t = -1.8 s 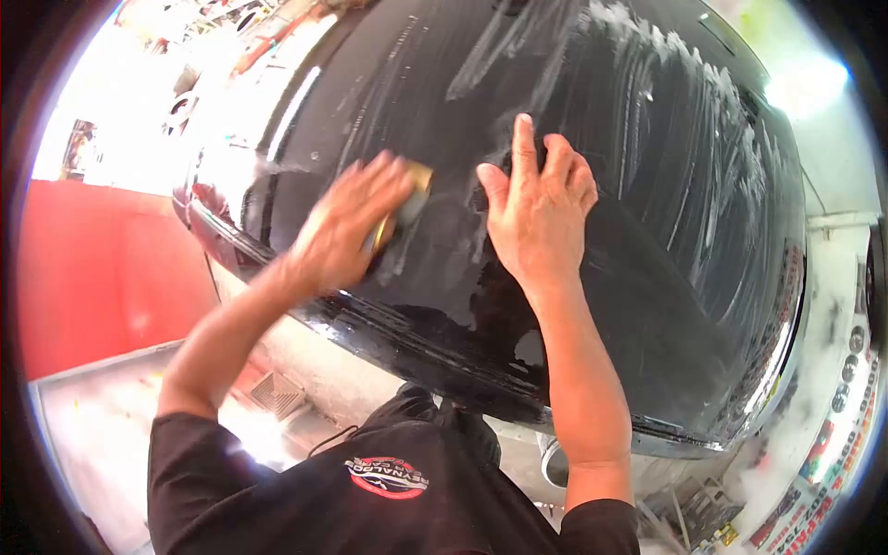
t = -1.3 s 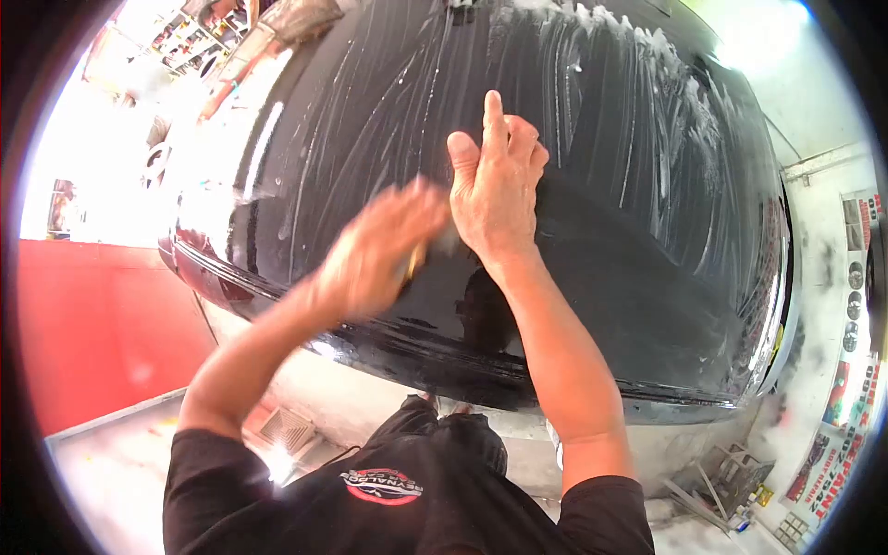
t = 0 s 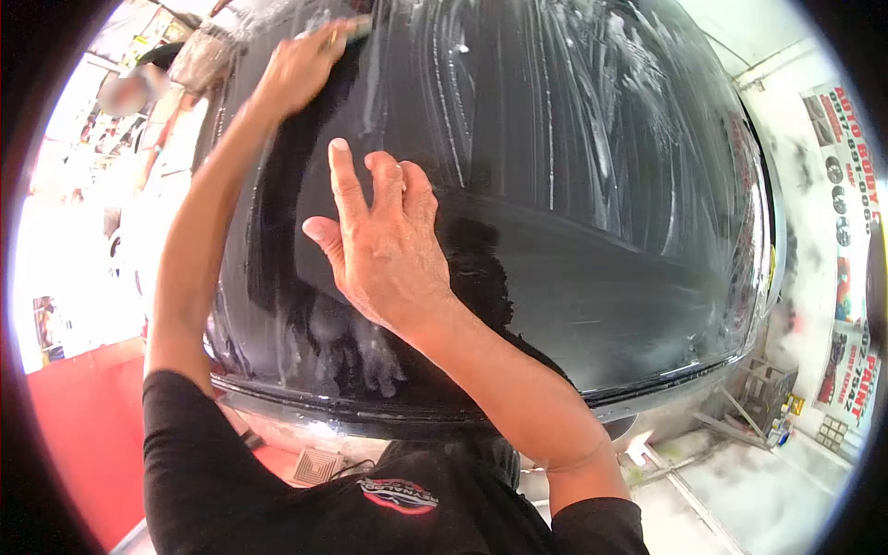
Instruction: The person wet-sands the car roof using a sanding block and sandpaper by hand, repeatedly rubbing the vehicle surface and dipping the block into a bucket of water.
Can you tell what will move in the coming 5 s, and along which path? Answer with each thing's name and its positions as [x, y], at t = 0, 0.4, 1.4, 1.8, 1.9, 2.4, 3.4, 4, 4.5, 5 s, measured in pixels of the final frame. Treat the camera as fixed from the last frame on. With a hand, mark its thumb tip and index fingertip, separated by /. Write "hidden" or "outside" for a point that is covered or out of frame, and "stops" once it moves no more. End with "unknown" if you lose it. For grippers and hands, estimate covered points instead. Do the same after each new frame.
yellow sanding block wrapped in gray sandpaper: [350, 31] [334, 51] [294, 112] [281, 122] [276, 125] [274, 173] [284, 303] [504, 492] [582, 388] [413, 397]
left hand: [341, 42]/[343, 28] outside [277, 127]/[288, 98] [302, 20]/[295, 26] [263, 150]/[271, 123] [279, 11]/[272, 23] [292, 314]/[280, 282] [478, 516]/[518, 483] [479, 412]/[458, 365] [196, 349]/[174, 329]
right hand: [313, 225]/[341, 148] [317, 229]/[344, 151] [309, 235]/[329, 156] [311, 236]/[339, 155] [308, 235]/[330, 157] [307, 233]/[329, 156] [315, 282]/[325, 202] [520, 521]/[512, 420] [588, 417]/[582, 351] [421, 425]/[405, 378]

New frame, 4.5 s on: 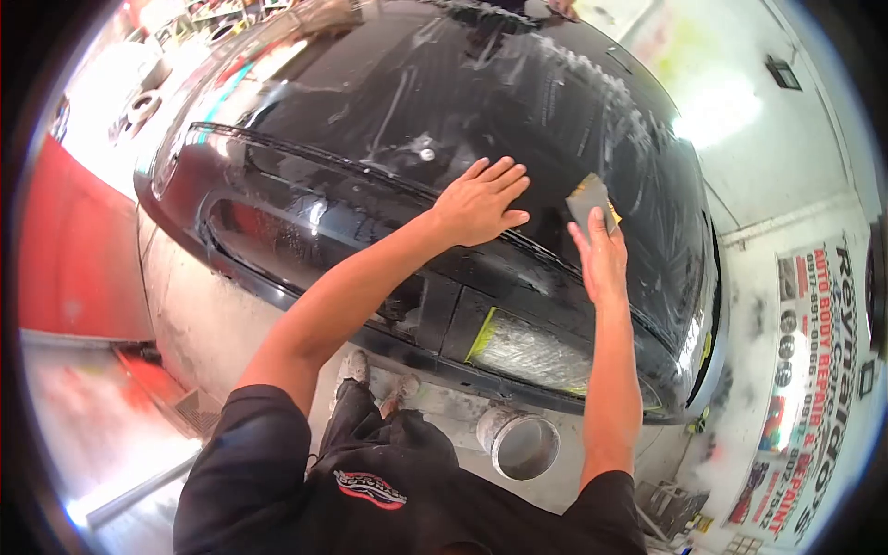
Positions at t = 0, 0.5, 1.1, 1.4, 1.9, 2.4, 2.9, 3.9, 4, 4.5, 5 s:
yellow sanding block wrapped in gray sandpaper: [592, 207] [482, 193] [452, 177] [379, 122] [410, 123] [405, 113] [460, 48] [439, 39] [391, 78] [451, 41] [475, 61]
left hand: [523, 215]/[525, 178] [288, 120]/[277, 100] [274, 118]/[275, 107] [276, 115]/[277, 103] [352, 71]/[349, 55] [378, 54]/[370, 44] [406, 49]/[398, 36] stops
right hand: [599, 207]/[592, 195] [468, 225]/[484, 180] [455, 214]/[452, 169] [375, 149]/[383, 111] [401, 146]/[416, 114] [392, 140]/[412, 109] [453, 55]/[467, 45] [430, 48]/[443, 43] [383, 100]/[399, 71] [440, 57]/[457, 49] [468, 78]/[487, 59]

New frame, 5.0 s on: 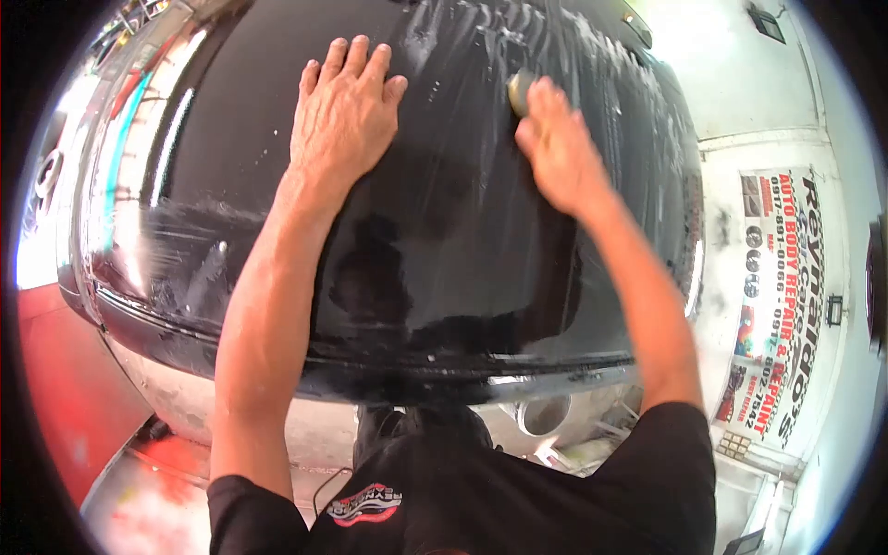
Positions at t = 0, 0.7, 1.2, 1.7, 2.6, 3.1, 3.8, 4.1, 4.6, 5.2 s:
yellow sanding block wrapped in gray sandpaper: [524, 94] [516, 50] [529, 137] [559, 14] [579, 108] [585, 31] [602, 61] [601, 180] [619, 61] [638, 185]
right hand: [519, 132]/[539, 88] [516, 72]/[527, 43] [527, 182]/[540, 131] [551, 12]/[562, 14] [577, 138]/[590, 107] [576, 29]/[584, 33] [599, 67]/[607, 61] [599, 215]/[610, 177] [610, 57]/[619, 59] [633, 209]/[644, 179]

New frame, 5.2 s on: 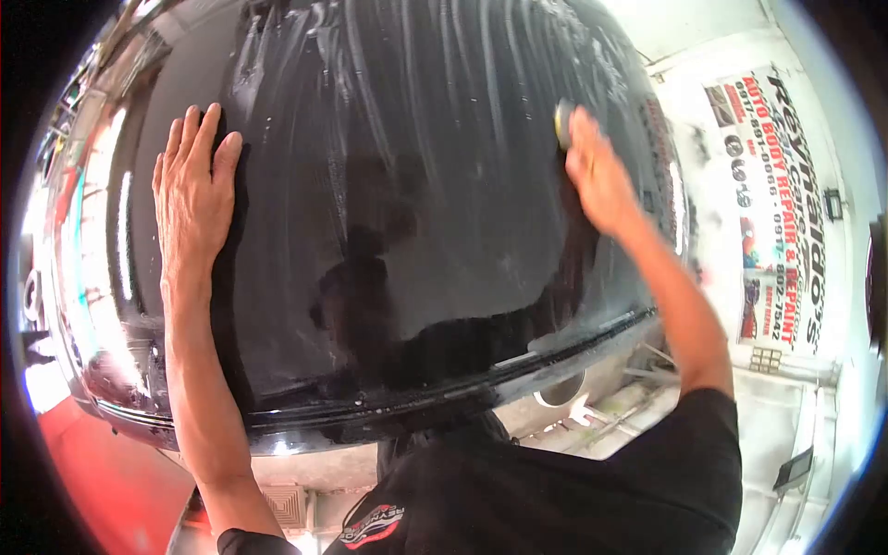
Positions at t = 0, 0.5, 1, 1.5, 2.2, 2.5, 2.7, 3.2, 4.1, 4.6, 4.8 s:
yellow sanding block wrapped in gray sandpaper: [568, 126] [573, 192] [567, 32] [607, 225] [608, 307] [594, 73] [574, 129] [610, 241] [585, 317] [666, 260] [676, 264]
left hand: [231, 135]/[208, 109] [226, 138]/[207, 107] [223, 138]/[203, 109] [226, 137]/[205, 108] [219, 138]/[202, 110] [220, 137]/[200, 109] [220, 135]/[202, 104] [213, 127]/[197, 94] [220, 149]/[191, 125] [643, 273]/[631, 238] [660, 280]/[661, 250]
right hand: [569, 157]/[574, 117] [572, 233]/[581, 184] [559, 31]/[564, 30] [605, 258]/[614, 217] [601, 334]/[609, 291] [592, 85]/[596, 77] [569, 153]/[575, 132] [599, 262]/[615, 235] [573, 347]/[589, 315] [660, 275]/[668, 252] [674, 279]/[677, 256]

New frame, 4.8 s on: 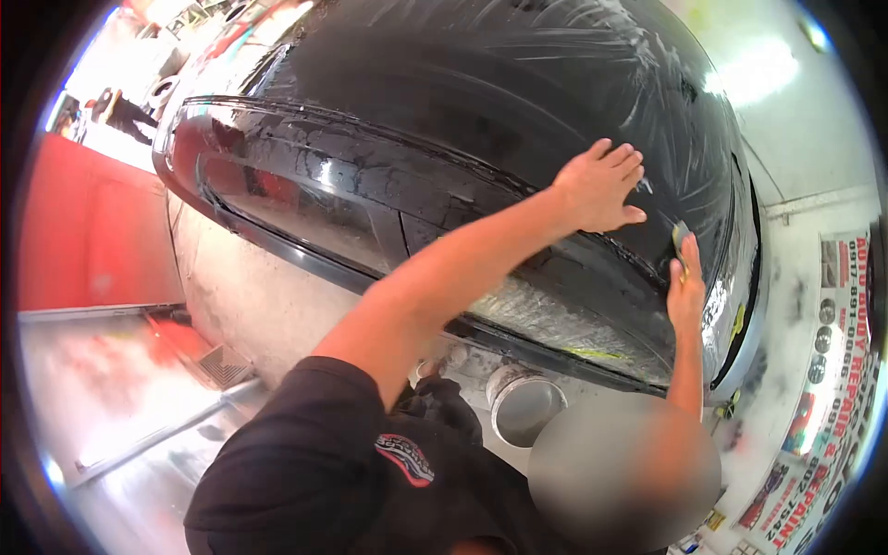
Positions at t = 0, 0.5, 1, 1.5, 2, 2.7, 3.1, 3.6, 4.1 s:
yellow sanding block wrapped in gray sandpaper: [681, 243] [542, 88] [626, 141] [536, 77] [345, 25] [333, 49] [320, 48] [625, 127] [419, 33]
left hand: [636, 212]/[637, 168] [340, 71]/[316, 52] [297, 79]/[291, 62] [284, 94]/[281, 74] [281, 98]/[279, 80] [274, 97]/[276, 86] stops
right hand: [675, 261]/[685, 237] [534, 108]/[547, 87] [622, 164]/[627, 138] [547, 104]/[537, 75] [351, 37]/[349, 21] [346, 62]/[337, 42] [328, 58]/[324, 41] [617, 146]/[621, 121] [429, 49]/[425, 28]

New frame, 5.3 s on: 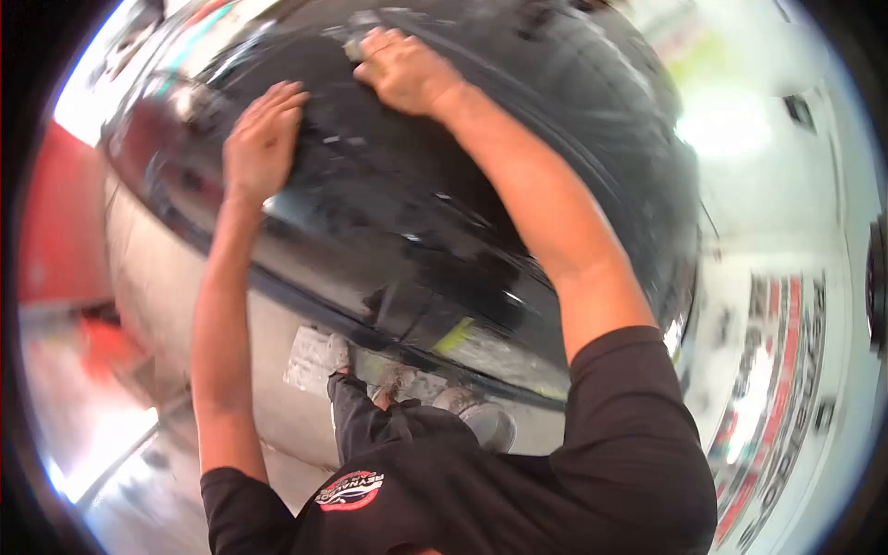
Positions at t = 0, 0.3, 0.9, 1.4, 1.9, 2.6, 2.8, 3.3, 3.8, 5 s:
yellow sanding block wrapped in gray sandpaper: [361, 49] [662, 264] [579, 214] [424, 146] [505, 215] [459, 191] [452, 176] [435, 139] [413, 141] [362, 142]
left hand: [294, 108]/[299, 96] [292, 104]/[303, 89] [289, 104]/[299, 88] [289, 107]/[298, 92] [276, 107]/[279, 90] [268, 108]/[269, 80] [256, 110]/[255, 84] [279, 106]/[279, 87] [273, 107]/[279, 96] [248, 108]/[234, 81]
right hand: [356, 75]/[366, 44] [655, 275]/[661, 259] [572, 245]/[586, 211] [428, 181]/[436, 133] [516, 250]/[508, 201] [475, 224]/[459, 175] [267, 120]/[265, 91] [453, 169]/[436, 126] [426, 167]/[404, 124] [385, 168]/[359, 127]

